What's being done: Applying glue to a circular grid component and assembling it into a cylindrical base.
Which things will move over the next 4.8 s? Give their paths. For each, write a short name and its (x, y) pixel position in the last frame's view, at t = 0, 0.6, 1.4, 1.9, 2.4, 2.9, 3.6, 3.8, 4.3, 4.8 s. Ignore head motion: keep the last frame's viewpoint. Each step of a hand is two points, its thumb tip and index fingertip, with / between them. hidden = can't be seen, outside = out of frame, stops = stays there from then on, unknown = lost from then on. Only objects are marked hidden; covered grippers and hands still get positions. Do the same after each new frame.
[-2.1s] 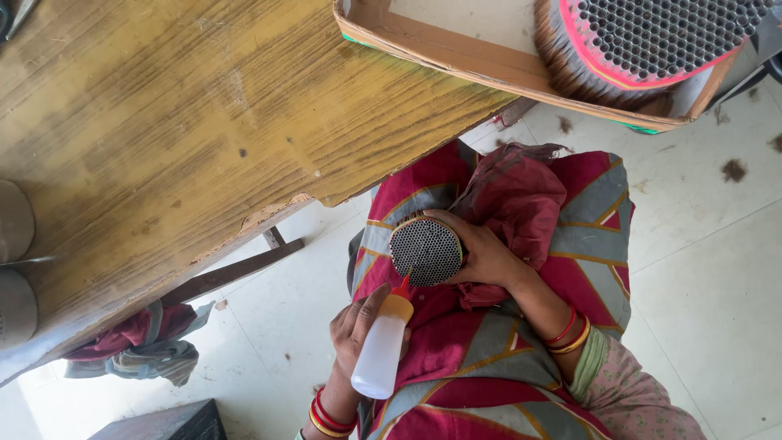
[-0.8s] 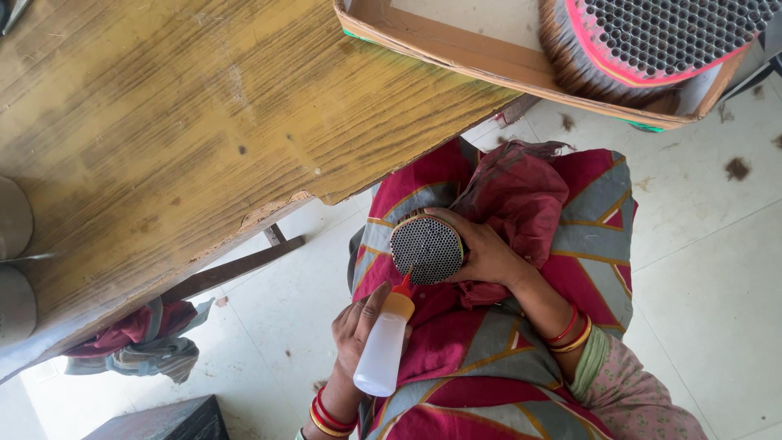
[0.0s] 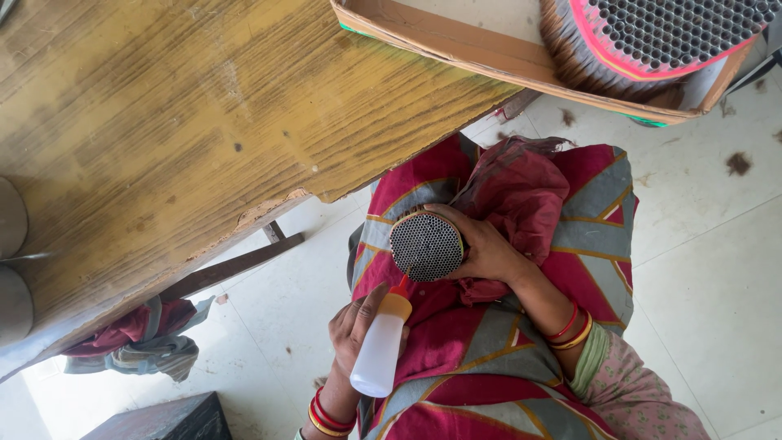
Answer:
plastic glue bottle with red nozzle: (381, 342) (378, 346) (378, 346) (379, 350) (372, 305) (385, 303) (388, 308) stops
left hand: (410, 320)/(383, 286) (408, 322)/(382, 289) (406, 324)/(379, 289) (406, 328)/(378, 293) (401, 290)/(376, 252) (412, 278)/(389, 252) (416, 284)/(393, 257) (420, 281)/(400, 264) stops

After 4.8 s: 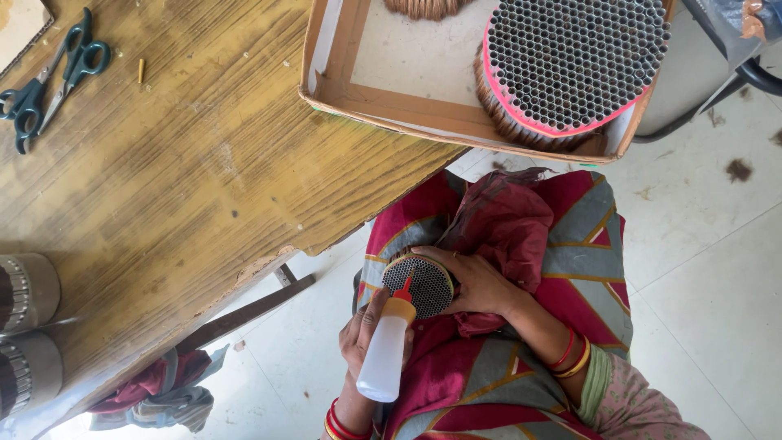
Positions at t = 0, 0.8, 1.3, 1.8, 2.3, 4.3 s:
plastic glue bottle with red nozzle: (387, 347) (385, 349) (387, 351) (387, 352) (329, 324) (257, 122)
round bundle of metal ferrules and bristles with yellow band: (418, 285) (418, 284) (417, 283) (417, 283) (418, 283) (428, 264)
left hand: (413, 322)/(391, 302) (414, 327)/(386, 298) (413, 329)/(386, 300) (411, 331)/(384, 298) (324, 329)/(354, 295) unknown
right hand: (431, 312)/(417, 247) (431, 312)/(417, 247) (430, 311)/(417, 246) (430, 311)/(419, 246) (432, 313)/(420, 246) (443, 299)/(431, 228)

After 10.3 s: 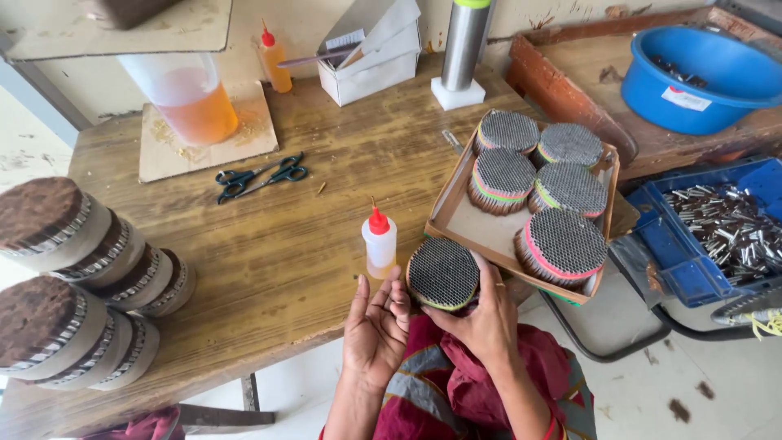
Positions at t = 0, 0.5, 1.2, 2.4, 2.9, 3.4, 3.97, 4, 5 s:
plastic glue bottle with red nozzle: (380, 243) (380, 243) (460, 381) (393, 394) (355, 371) (351, 255) (382, 354) (382, 361) outside
round bundle of metal ferrules and bristles with yellow band: (442, 275) (442, 275) (442, 275) (442, 275) (442, 275) (444, 276) (473, 401) (474, 405) (460, 424)
dark red cloth rag: (489, 373) (489, 373) (502, 397) (443, 392) (548, 368) (472, 370) stops
left hand: (358, 278)/(396, 268) (369, 242)/(333, 215) (471, 403)/(457, 362) (390, 383)/(425, 385) (327, 364)/(380, 349) (329, 239)/(373, 229) (358, 337)/(407, 345) (358, 345)/(406, 354) outside/(386, 423)
right hand: (426, 307)/(472, 250) (433, 301)/(479, 247) (509, 348)/(478, 314) (456, 388)/(462, 382) (615, 347)/(621, 334) (436, 308)/(474, 245) (448, 435)/(489, 351) outside/(488, 359) outside/(469, 399)

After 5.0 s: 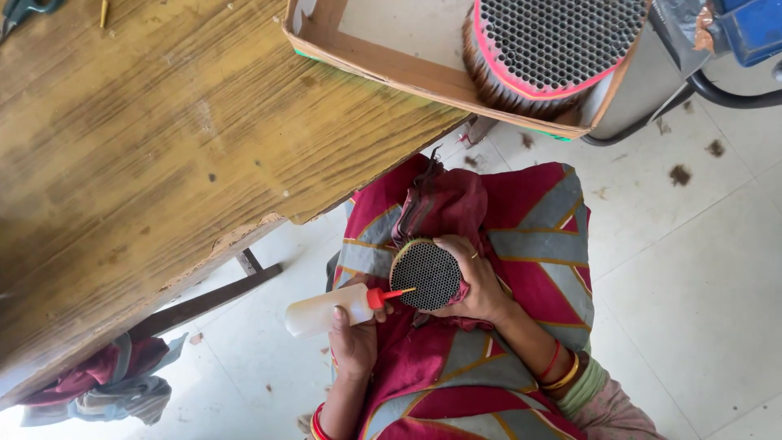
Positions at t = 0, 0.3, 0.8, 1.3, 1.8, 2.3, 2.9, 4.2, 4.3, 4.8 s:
plastic glue bottle with red nozzle: (335, 309) (330, 312) (343, 342) (378, 347) (396, 345) (397, 350) (402, 350) (380, 341) stops
left hand: (330, 309)/(358, 277) (343, 307)/(352, 277) (371, 328)/(354, 297) (407, 321)/(395, 305) (422, 317)/(403, 302) (424, 319)/(406, 306) (429, 320)/(407, 298) (405, 316)/(379, 287) (406, 317)/(378, 285) (408, 317)/(385, 294)
right hand: (424, 311)/(439, 239) (427, 318)/(432, 242) (425, 321)/(421, 247) stops

